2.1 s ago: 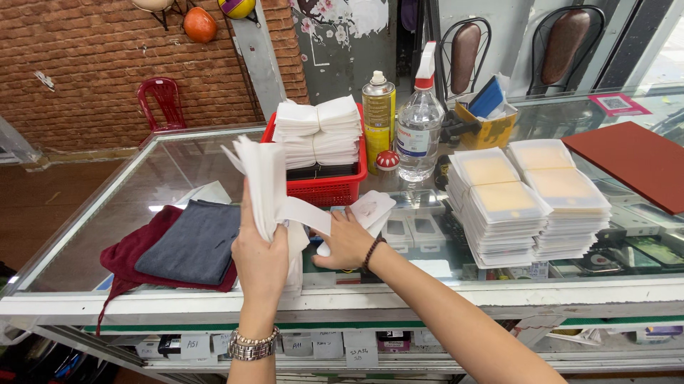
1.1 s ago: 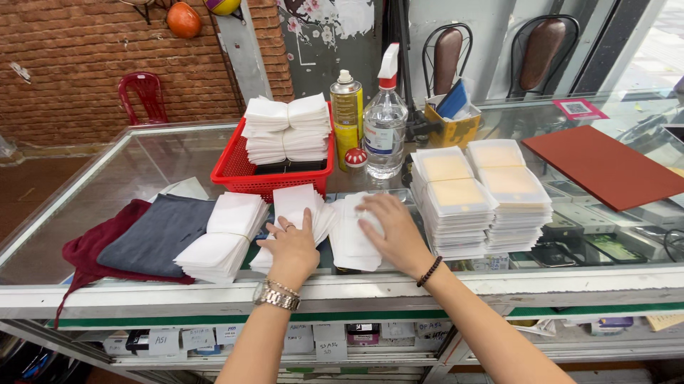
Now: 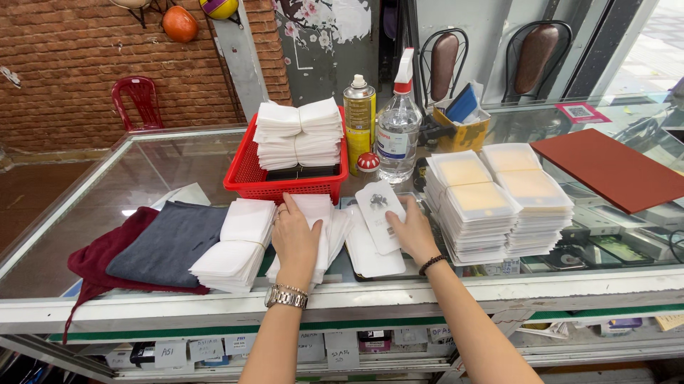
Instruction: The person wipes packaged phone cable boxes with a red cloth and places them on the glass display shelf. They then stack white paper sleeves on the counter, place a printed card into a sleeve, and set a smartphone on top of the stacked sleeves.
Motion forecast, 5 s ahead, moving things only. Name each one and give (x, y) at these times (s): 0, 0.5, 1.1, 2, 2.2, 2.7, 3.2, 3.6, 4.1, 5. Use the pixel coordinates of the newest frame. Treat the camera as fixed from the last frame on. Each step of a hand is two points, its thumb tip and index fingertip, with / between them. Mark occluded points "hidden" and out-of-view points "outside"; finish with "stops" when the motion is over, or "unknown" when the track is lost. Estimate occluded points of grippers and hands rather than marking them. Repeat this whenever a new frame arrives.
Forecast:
banded stack of yellowish packets: (471, 203) (471, 203) (471, 203) (471, 203) (471, 203) (471, 203) (471, 203) (480, 196) (513, 194) (513, 200)
banded stack of yellowish packets: (530, 194) (530, 194) (530, 194) (530, 194) (530, 194) (530, 194) (530, 194) (526, 199) (564, 190) (572, 192)
printed screen protector card: (382, 215) (378, 218) (416, 192) (416, 184) (424, 190) (383, 223) hidden hidden hidden hidden
white paper sleeve: hidden (321, 233) (371, 268) (378, 283) (378, 285) (383, 313) (465, 273) (500, 251) (537, 240) (462, 250)
left hand: (322, 225)/(284, 195) (305, 198)/(301, 199) (352, 225)/(334, 201) (376, 253)/(376, 249) (374, 255)/(375, 251) (377, 267)/(382, 273) (420, 225)/(429, 229) (434, 213)/(447, 216) (465, 201)/(472, 203) (321, 231)/(281, 216)
right hand: (387, 214)/(398, 200) (387, 213)/(398, 202) (422, 197)/(427, 187) (417, 199)/(424, 176) (421, 204)/(428, 183) (390, 219)/(393, 190) (572, 225)/(565, 215) (563, 195)/(530, 195) (609, 176)/(595, 173) (373, 217)/(400, 203)

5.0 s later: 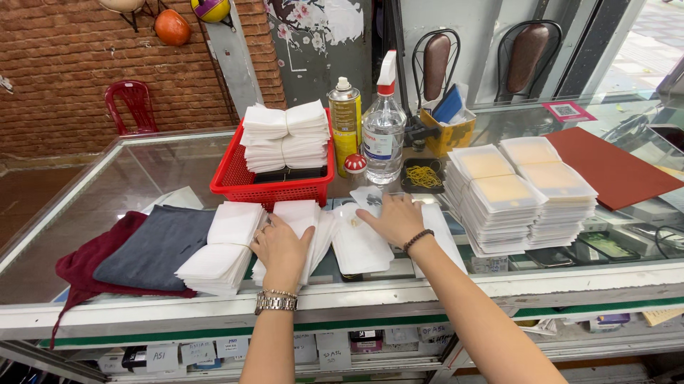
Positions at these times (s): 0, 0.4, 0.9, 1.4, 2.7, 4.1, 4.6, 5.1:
printed screen protector card: (371, 203) (364, 180) (376, 226) (412, 173) (421, 189) hidden hidden hidden
white paper sleeve: hidden (294, 235) (304, 235) (341, 274) (380, 298) (435, 255) stops
printed screen protector card: hidden hidden hidden hidden hidden (373, 205) (389, 207) (445, 176)
white paper sleeve: hidden hidden hidden hidden hidden (284, 235) (335, 248) (387, 278)
left hand: (311, 231)/(272, 217) (291, 226)/(270, 203) (302, 204)/(296, 202) (350, 230)/(348, 233) (376, 254)/(380, 250) (306, 241)/(293, 244) (330, 234)/(340, 233) (370, 231)/(376, 236)
right hand: (362, 216)/(389, 203) (373, 204)/(376, 197) (373, 225)/(384, 194) (425, 172)/(428, 159) (443, 189)/(449, 168) (371, 222)/(396, 209) (396, 203)/(378, 199) (449, 188)/(454, 167)

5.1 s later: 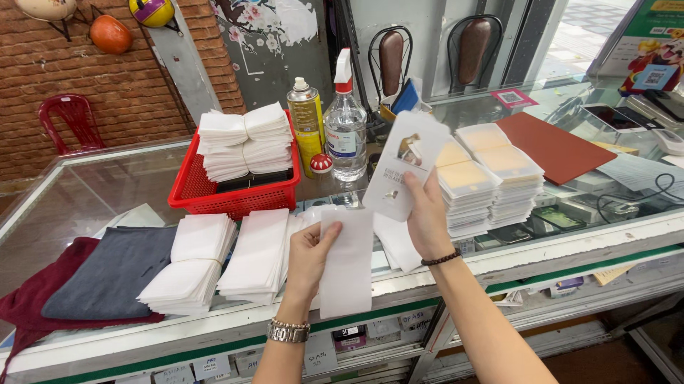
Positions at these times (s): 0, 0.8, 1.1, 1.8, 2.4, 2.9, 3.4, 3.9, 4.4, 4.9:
printed screen protector card: (405, 165) (362, 208) hidden hidden hidden hidden hidden hidden hidden hidden
white paper sleeve: (346, 262) (337, 278) (337, 256) (388, 232) (392, 244) stops
printed screen protector card: hidden hidden hidden hidden (343, 217) (373, 191) (371, 202) (406, 166) (379, 183) (360, 219)
white paper sleeve: hidden hidden hidden hidden (258, 233) (315, 233) (365, 276) (367, 275) (345, 277) (355, 283)
left hand: (339, 226)/(346, 230) (344, 232)/(354, 236) (338, 213)/(345, 217) (286, 243)/(262, 235) (278, 241)/(269, 242) (297, 232)/(299, 231) (324, 228)/(334, 217) (352, 240)/(352, 238) (343, 234)/(348, 235) (351, 230)/(356, 234)
right hand: (409, 176)/(412, 155) (371, 176)/(377, 146) (351, 235)/(354, 188) (395, 209)/(387, 185) (337, 225)/(352, 197) (373, 189)/(356, 189) (371, 202)/(364, 197) (406, 176)/(399, 162) (378, 196)/(380, 177) (361, 208)/(360, 187)

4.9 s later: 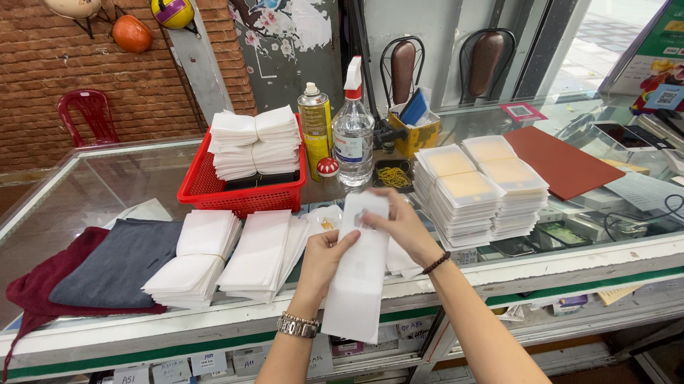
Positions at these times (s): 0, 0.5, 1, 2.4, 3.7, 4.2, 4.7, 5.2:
white paper sleeve: (356, 286) (403, 228) (402, 238) stops
printed screen protector card: hidden hidden (333, 238) (354, 217) (347, 204) (420, 173) (374, 186) (376, 209)
white paper sleeve: hidden hidden hidden hidden (297, 221) (361, 256) (373, 289) (345, 284)
left hand: (354, 234)/(359, 239) (303, 231)/(280, 216) (278, 245)/(270, 247) (278, 244)/(273, 246) (335, 250)/(327, 259) (350, 233)/(353, 232) (378, 262)/(373, 261) (356, 249)/(360, 253)
right hand: (365, 213)/(365, 193) (401, 209)/(398, 189) (323, 261)/(327, 234) (357, 220)/(355, 212) (353, 206)/(353, 199) (424, 187)/(430, 174) (377, 200)/(381, 177) (379, 220)/(379, 193)

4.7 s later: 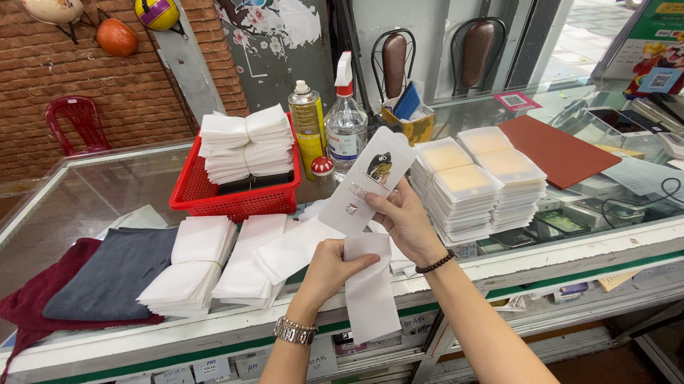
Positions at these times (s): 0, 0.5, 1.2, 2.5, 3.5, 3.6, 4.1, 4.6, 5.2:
printed screen protector card: (368, 182) (371, 206) hidden hidden hidden hidden hidden hidden hidden
white paper sleeve: (370, 288) (341, 285) (382, 220) (391, 234) (391, 234) (391, 234) (391, 234) (391, 234) hidden
printed screen protector card: hidden hidden (339, 221) (357, 211) (394, 181) (391, 183) (367, 223) hidden hidden
white paper sleeve: (294, 249) (294, 249) (293, 247) (298, 225) (352, 284) (352, 284) (349, 300) (342, 275) (387, 246)
left hand: (376, 259)/(371, 258) (352, 247)/(358, 251) (348, 237)/(325, 213) (281, 215)/(287, 202) (355, 255)/(359, 252) (355, 255)/(359, 251) (350, 258)/(358, 258) (330, 233)/(337, 232) (268, 248)/(263, 255)
right hand: (372, 196)/(375, 173) (375, 217)/(374, 189) (395, 203)/(399, 179) (372, 216)/(361, 206) (396, 198)/(397, 179) (392, 202)/(393, 182) (379, 218)/(378, 193) (363, 251)/(365, 207) (322, 238)/(349, 226)

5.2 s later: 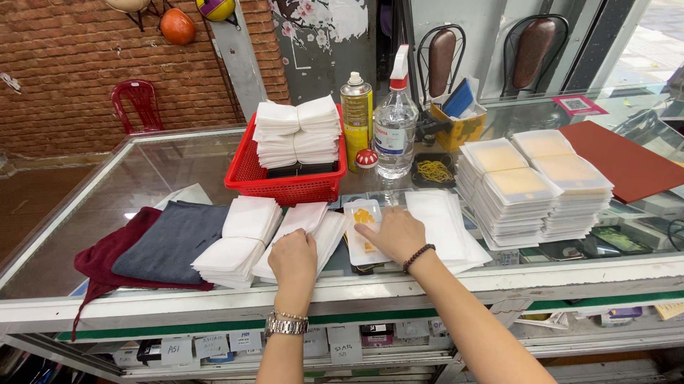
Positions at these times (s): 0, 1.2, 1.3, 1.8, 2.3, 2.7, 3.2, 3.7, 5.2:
printed screen protector card: (364, 230) (439, 192) (461, 174) (423, 197) (422, 232) hidden hidden hidden hidden
white paper sleeve: (301, 226) (380, 264) (390, 275) (394, 286) (402, 301) (430, 229) (429, 222) (430, 204) (385, 207)
bunch of filled white sleeves: (444, 231) (444, 231) (444, 231) (444, 231) (444, 231) (444, 231) (465, 228) (524, 201) (400, 179)
left hand: (309, 235)/(302, 241) (364, 228)/(366, 226) (381, 239)/(384, 240) (394, 249)/(396, 247) (402, 251)/(406, 255) (405, 208)/(396, 197) (421, 213)/(421, 213) (423, 205)/(404, 166) (380, 204)/(380, 198)
right hand: (361, 231)/(388, 222) (432, 202)/(431, 191) (452, 187)/(455, 176) (423, 203)/(421, 192) (426, 215)/(424, 196) (431, 214)/(441, 181) (435, 226)/(448, 211) (459, 193)/(461, 170) (442, 180)/(440, 165)

